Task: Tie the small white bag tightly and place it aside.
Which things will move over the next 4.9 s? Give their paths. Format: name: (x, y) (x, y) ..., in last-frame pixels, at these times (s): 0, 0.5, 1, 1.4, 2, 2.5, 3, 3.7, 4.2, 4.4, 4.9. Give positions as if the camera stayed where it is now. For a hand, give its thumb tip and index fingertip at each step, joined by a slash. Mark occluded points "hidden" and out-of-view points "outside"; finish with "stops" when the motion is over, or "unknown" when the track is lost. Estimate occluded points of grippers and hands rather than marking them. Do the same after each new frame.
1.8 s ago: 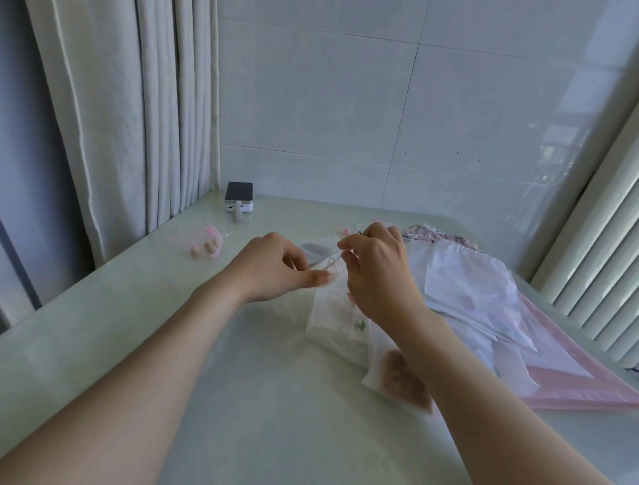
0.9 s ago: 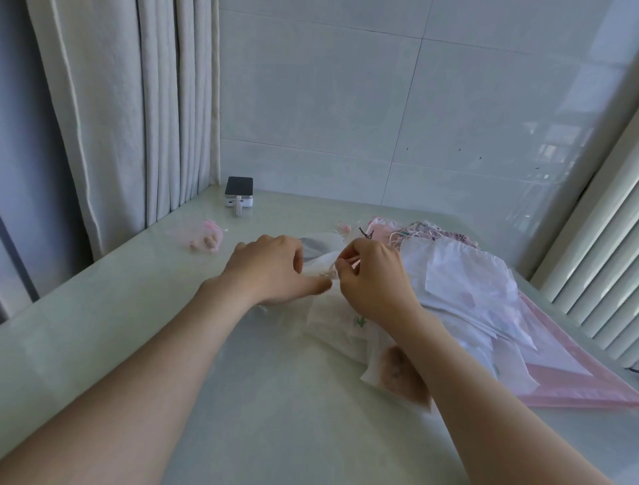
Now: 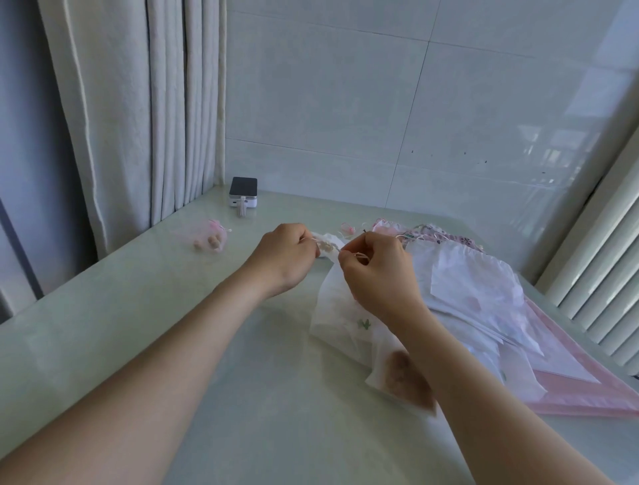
translucent white drawstring bag with black cable: (327, 247) (331, 246) (331, 250) (328, 252) (330, 260) (331, 264) (333, 259) (327, 256) (324, 254) (325, 251) (326, 258)
left hand: (305, 240)/(309, 256) (328, 244)/(328, 253) (328, 238)/(326, 250) (307, 224)/(309, 242) (314, 245)/(317, 259) (328, 244)/(325, 268) (336, 260)/(336, 268) (338, 281)/(333, 293) (330, 271)/(333, 282) (326, 259)/(328, 274) (337, 261)/(345, 271)
right hand: (351, 254)/(343, 259) (348, 244)/(345, 254) (350, 239)/(353, 250) (350, 246)/(356, 253) (333, 259)/(337, 268) (335, 260)/(328, 274) (344, 257)/(348, 266) (358, 248)/(341, 243) (356, 234)/(358, 203) (340, 256)/(335, 238) (346, 265)/(335, 264)

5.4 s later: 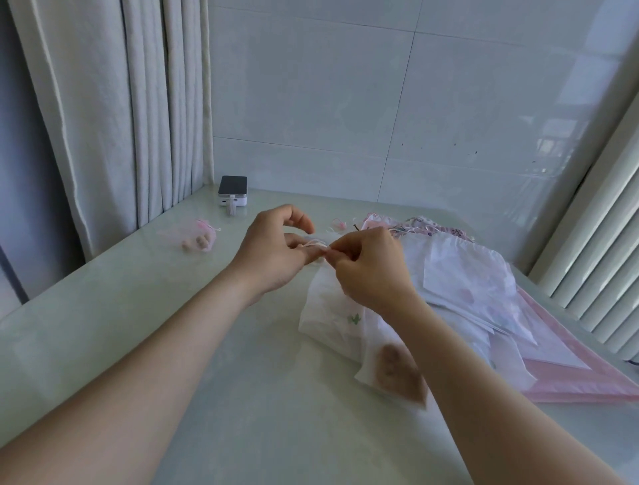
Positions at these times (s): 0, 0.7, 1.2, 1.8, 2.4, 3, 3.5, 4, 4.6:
translucent white drawstring bag with black cable: (319, 246) (318, 248) (315, 249) (304, 255) (303, 255) (310, 243) (319, 249) (311, 238) (299, 225)
left hand: (321, 250)/(310, 234) (332, 248)/(327, 239) (282, 213)/(294, 231) (256, 223)/(259, 220) (276, 218)/(268, 228) (330, 246)/(308, 262) (311, 247)/(292, 260) (299, 249)/(287, 228) (266, 202)/(255, 237)
right hand: (334, 253)/(330, 266) (332, 246)/(330, 254) (333, 243)/(331, 253) (331, 262)/(320, 269) (336, 261)/(326, 260) (342, 238)/(338, 242) (342, 240)/(345, 241) (356, 205)/(350, 210) (323, 232)/(307, 225)

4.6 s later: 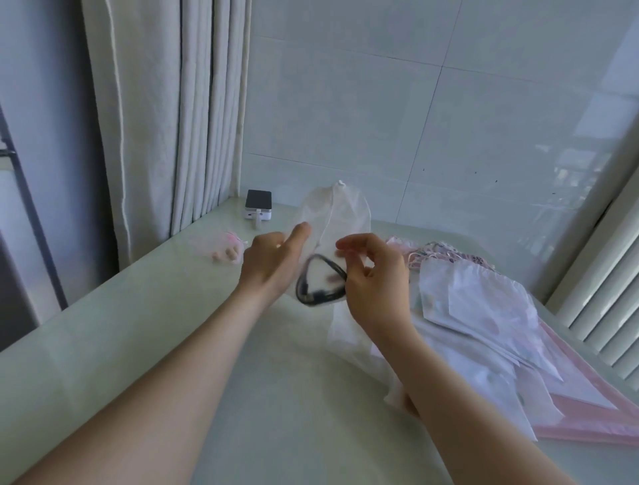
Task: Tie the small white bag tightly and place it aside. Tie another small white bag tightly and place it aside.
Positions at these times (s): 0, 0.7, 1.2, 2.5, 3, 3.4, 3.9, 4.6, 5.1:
translucent white drawstring bag with black cable: (327, 245) (236, 242) (222, 255) stops
small white drawstring bag: (491, 308) (491, 308) (491, 308) (401, 260) (363, 273) (346, 278) (345, 274) (335, 266) (338, 264)
left hand: (303, 223)/(289, 255) (208, 248)/(199, 219) (278, 251)/(287, 267) (436, 392)/(425, 318) (348, 286)/(342, 242) (304, 277)/(321, 262) (314, 271)/(329, 269) (279, 259)/(288, 237) (283, 251)/(292, 231)
right hand: (354, 255)/(340, 247) (240, 268)/(250, 243) (296, 223)/(281, 209) (436, 287)/(438, 224) (403, 277)/(394, 284) (395, 291)/(387, 253) (361, 278)/(363, 270) (414, 258)/(400, 260) (442, 269)/(436, 250)

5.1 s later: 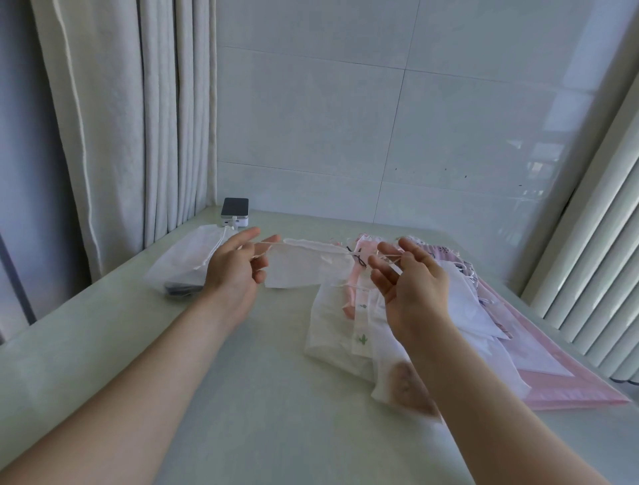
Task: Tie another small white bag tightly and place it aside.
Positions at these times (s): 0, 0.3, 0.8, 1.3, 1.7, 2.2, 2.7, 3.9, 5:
small white drawstring bag: (308, 264) (305, 272) (306, 274) (314, 273) (316, 277) (317, 276) (317, 278) (322, 274) (329, 274)
left hand: (253, 254)/(261, 235) (237, 253)/(242, 238) (259, 251)/(276, 243) (280, 269)/(279, 266) (287, 270)/(274, 276) (276, 270)/(275, 293) (259, 260)/(261, 274) (299, 247)/(303, 260) (306, 263)/(311, 276)
right hand: (406, 262)/(399, 245) (410, 268)/(402, 247) (351, 268)/(357, 283) (360, 266)/(348, 272) (354, 276)/(363, 295) (358, 262)/(379, 293) (377, 258)/(391, 285) (330, 277)/(358, 295) (333, 297)/(325, 294)

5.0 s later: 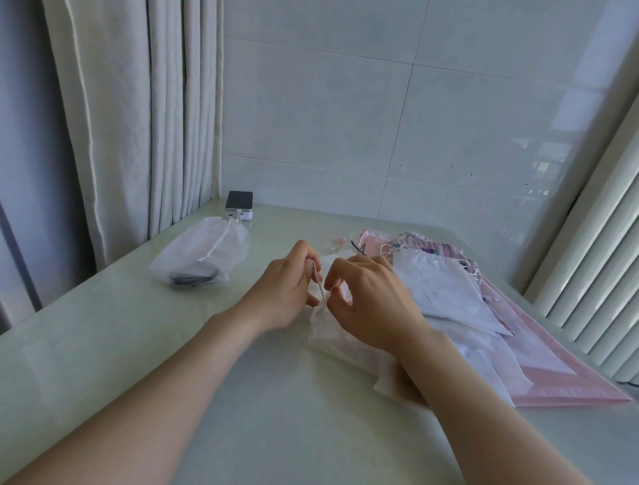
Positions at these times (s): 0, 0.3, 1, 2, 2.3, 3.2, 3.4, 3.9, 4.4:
small white drawstring bag: (333, 266) (338, 265) (334, 270) (329, 279) (329, 272) (330, 275) (324, 277) (335, 275) (337, 276)
left hand: (311, 256)/(315, 269) (313, 262)/(319, 275) (308, 263)/(312, 250) (316, 276)/(324, 235) (323, 291)/(315, 269) (303, 253)/(304, 235) (323, 253)/(319, 240) (334, 277)/(336, 286) (328, 277)/(337, 293)
right hand: (337, 290)/(329, 287) (333, 293)/(330, 296) (345, 282)/(328, 295) (331, 271)/(329, 285) (337, 271)/(330, 278) (351, 262)/(345, 226) (332, 272)/(326, 258) (358, 259)/(347, 250) (367, 259)/(350, 245)

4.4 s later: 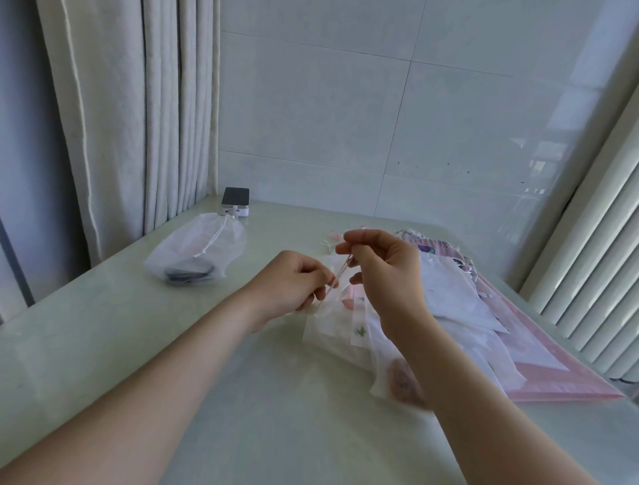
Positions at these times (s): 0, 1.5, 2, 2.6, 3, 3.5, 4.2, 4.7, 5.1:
small white drawstring bag: (333, 272) (318, 273) (329, 270) (326, 272) (328, 278) (324, 270) (326, 265) stops
left hand: (324, 274)/(334, 289) (314, 281)/(304, 253) (328, 266)/(337, 253) (299, 240)/(315, 279) (322, 242)/(328, 277) (318, 257)/(315, 269) (313, 261)/(311, 270) (317, 253)/(318, 259) (304, 247)/(293, 263)
right hand: (363, 255)/(347, 241) (337, 271)/(331, 282) (338, 253)/(326, 265) (335, 256)/(328, 270) (334, 255)/(322, 268) (344, 260)/(334, 258) (350, 263)/(345, 265) (332, 254)/(337, 260) (340, 247)/(344, 257)

